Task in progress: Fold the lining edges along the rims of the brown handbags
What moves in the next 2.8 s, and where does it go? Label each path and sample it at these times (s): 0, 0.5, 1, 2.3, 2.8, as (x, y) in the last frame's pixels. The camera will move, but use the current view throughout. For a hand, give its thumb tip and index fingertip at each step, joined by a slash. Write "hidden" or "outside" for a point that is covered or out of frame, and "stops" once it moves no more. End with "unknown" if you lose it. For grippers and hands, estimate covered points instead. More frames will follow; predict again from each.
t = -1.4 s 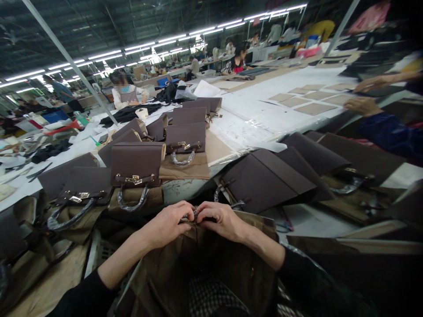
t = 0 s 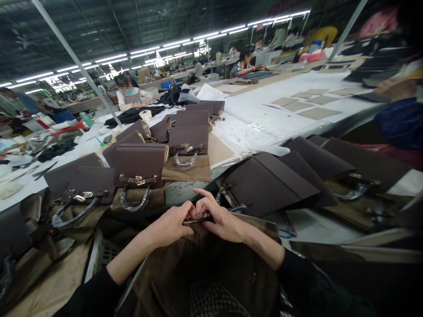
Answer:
brown houndstooth handbag with olive lining: (202, 267) (202, 263) (203, 262) (199, 268) (209, 289)
left hand: (192, 231)/(193, 220) (195, 224)/(193, 228) (195, 223)/(189, 229) (183, 230)/(184, 233) (189, 222)/(179, 227)
right hand: (212, 224)/(197, 217) (206, 224)/(197, 210) (204, 222)/(200, 216) (222, 221)/(220, 222) (245, 229)/(235, 224)

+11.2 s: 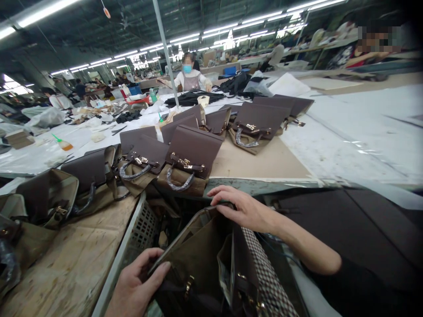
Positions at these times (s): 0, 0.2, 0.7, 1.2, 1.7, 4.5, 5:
brown houndstooth handbag with olive lining: (215, 269) (215, 270) (217, 271) (214, 273) (213, 278) hidden (221, 260)
right hand: (220, 207)/(215, 208) (213, 234)/(223, 231) (286, 139)/(272, 127) (212, 228)/(213, 223) (203, 237)/(193, 232) (240, 188)/(230, 177) (234, 204)/(226, 194)

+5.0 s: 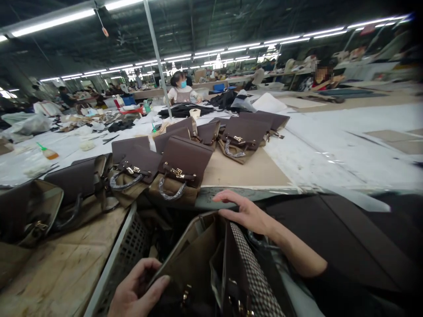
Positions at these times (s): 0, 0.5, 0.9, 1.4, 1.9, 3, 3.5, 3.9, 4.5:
brown houndstooth handbag with olive lining: (211, 269) (200, 277) (204, 277) (201, 282) (203, 292) (203, 279) (201, 276) (204, 274) (200, 272)
left hand: (166, 280)/(163, 274) (157, 276)/(158, 278) (156, 276)/(156, 282) (156, 274)/(155, 280) (164, 267)/(157, 270) (170, 250)/(171, 261) (186, 239)/(185, 245) (187, 232)/(181, 245) (191, 228)/(189, 237)
right hand: (222, 212)/(215, 203) (196, 227)/(201, 228) (192, 224)/(198, 223) (193, 223)/(198, 224) (195, 226)/(200, 226) (195, 224)/(200, 224) (196, 224)/(200, 225) (195, 224)/(200, 224) (196, 224)/(202, 227)

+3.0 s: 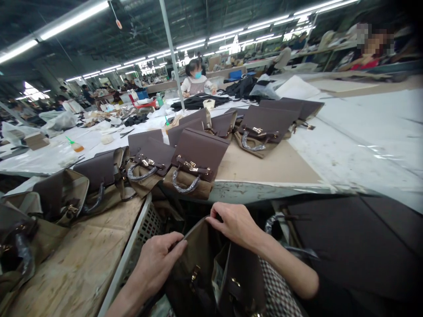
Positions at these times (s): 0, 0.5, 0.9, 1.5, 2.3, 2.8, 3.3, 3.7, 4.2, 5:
brown houndstooth handbag with olive lining: (218, 273) (216, 270) (219, 269) (215, 266) (224, 267) (225, 265) (232, 266) (234, 269) (224, 264) (237, 280)
left hand: (185, 241)/(186, 252) (200, 232)/(200, 238) (201, 225)/(196, 237) (206, 222)/(204, 230) (210, 229)/(208, 235) (223, 227)/(225, 225) (222, 220)/(217, 227) (221, 222)/(215, 229) (219, 231)/(218, 227) (207, 254)/(222, 225)
right hand: (210, 218)/(215, 219) (211, 219)/(215, 220) (210, 218)/(215, 219) (210, 218)/(217, 222) (232, 221)/(234, 223) (233, 218)/(236, 220) (244, 230)/(237, 226) (243, 249)/(250, 240) outside/(222, 307) (284, 291)/(275, 263)

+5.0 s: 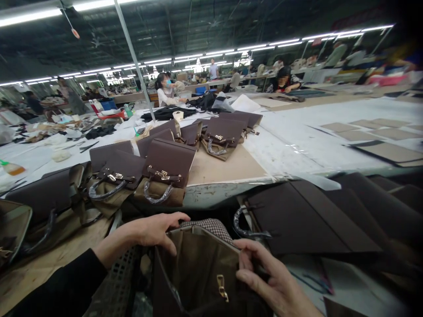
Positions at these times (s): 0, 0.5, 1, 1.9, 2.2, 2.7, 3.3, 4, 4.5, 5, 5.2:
brown houndstooth handbag with olive lining: (205, 273) (207, 273) (220, 283) (221, 282) (218, 280) (215, 277) (216, 279) (217, 277) (213, 276) (213, 278) (217, 279)
left hand: (177, 257)/(191, 226) (189, 247)/(196, 229) (202, 237)/(195, 236) (196, 236)/(190, 234) (195, 234)/(190, 234) (202, 247)/(202, 234) (205, 230)/(199, 231) (207, 228)/(202, 231) (202, 228)/(199, 230) (203, 234)/(199, 236) (205, 232)/(193, 233)
right hand: (240, 269)/(233, 248) (242, 276)/(227, 256) (257, 280)/(239, 259) (254, 259)/(238, 251) (249, 252)/(244, 264) (251, 255)/(245, 264) (251, 256)/(241, 257) (248, 252)/(245, 263) (205, 232)/(210, 241) (215, 237)/(215, 245) (219, 236)/(218, 243)

